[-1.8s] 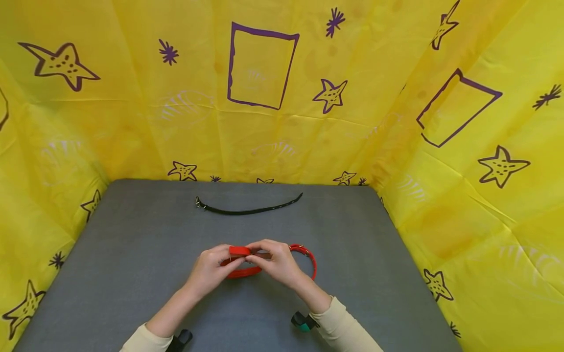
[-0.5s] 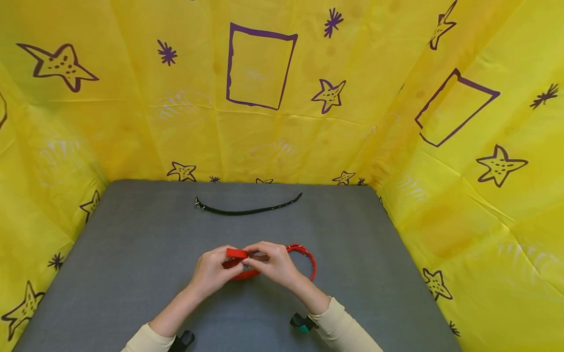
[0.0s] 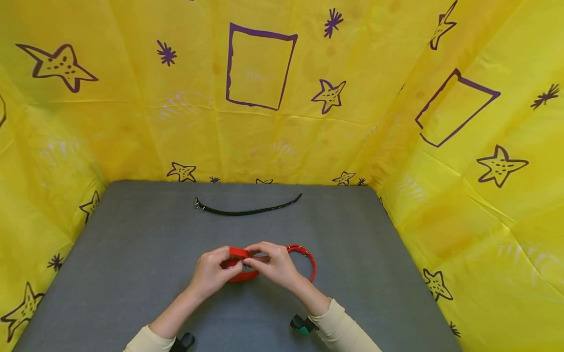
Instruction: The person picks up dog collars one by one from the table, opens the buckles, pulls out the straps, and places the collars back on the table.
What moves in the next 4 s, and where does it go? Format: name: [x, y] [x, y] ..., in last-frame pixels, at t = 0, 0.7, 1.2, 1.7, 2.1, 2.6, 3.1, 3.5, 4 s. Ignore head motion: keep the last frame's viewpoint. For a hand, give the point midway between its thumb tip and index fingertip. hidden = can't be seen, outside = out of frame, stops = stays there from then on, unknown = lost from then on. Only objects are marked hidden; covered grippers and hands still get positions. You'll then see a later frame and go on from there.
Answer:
left hand: [236, 264] [235, 261] [232, 258] [229, 256] [225, 254] [227, 255] [230, 258] [233, 264] [229, 260]

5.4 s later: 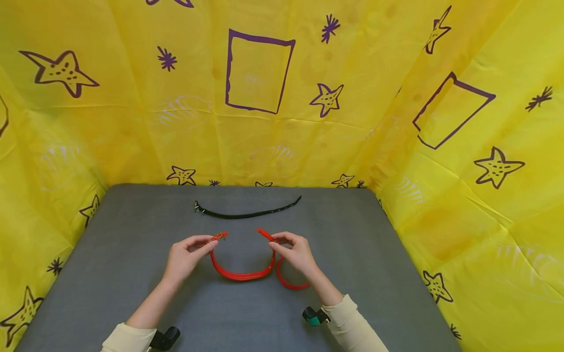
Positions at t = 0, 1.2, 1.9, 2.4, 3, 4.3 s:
red dog collar: [242, 277] [246, 255] [248, 246] [249, 243] [249, 243] [249, 247]
left hand: [210, 242] [191, 233] [187, 233] [186, 235] [185, 238] [187, 241]
right hand: [267, 244] [293, 226] [296, 228] [297, 229] [296, 230] [296, 235]

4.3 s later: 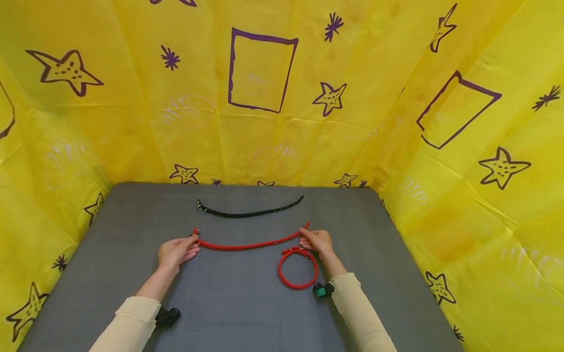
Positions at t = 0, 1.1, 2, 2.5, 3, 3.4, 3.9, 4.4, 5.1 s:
red dog collar: [298, 268] [298, 268] [298, 268] [298, 268] [298, 267] [298, 268] [296, 268] [289, 262] [269, 250]
left hand: [189, 240] [188, 238] [250, 249] [272, 254] [280, 258] [282, 261] [277, 262] [270, 256] [248, 246]
right hand: [298, 234] [297, 249] [302, 251] [307, 255] [310, 259] [309, 262] [306, 261] [299, 254] [281, 241]

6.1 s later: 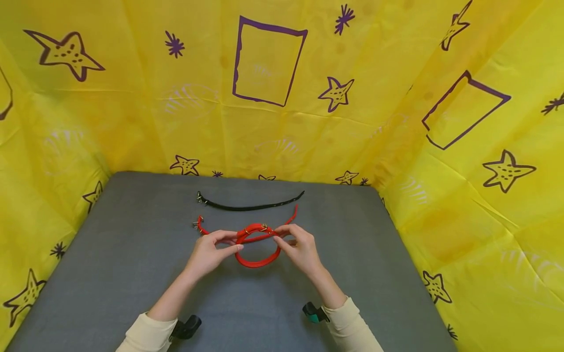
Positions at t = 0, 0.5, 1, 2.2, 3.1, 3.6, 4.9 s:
red dog collar: [257, 245] [254, 248] [253, 250] [252, 255] stops
left hand: [237, 243] [236, 247] [235, 252] [240, 258] [243, 260] [246, 261] [244, 257]
right hand: [272, 239] [266, 241] [264, 249] [259, 256] [251, 262] [251, 262] [254, 257]

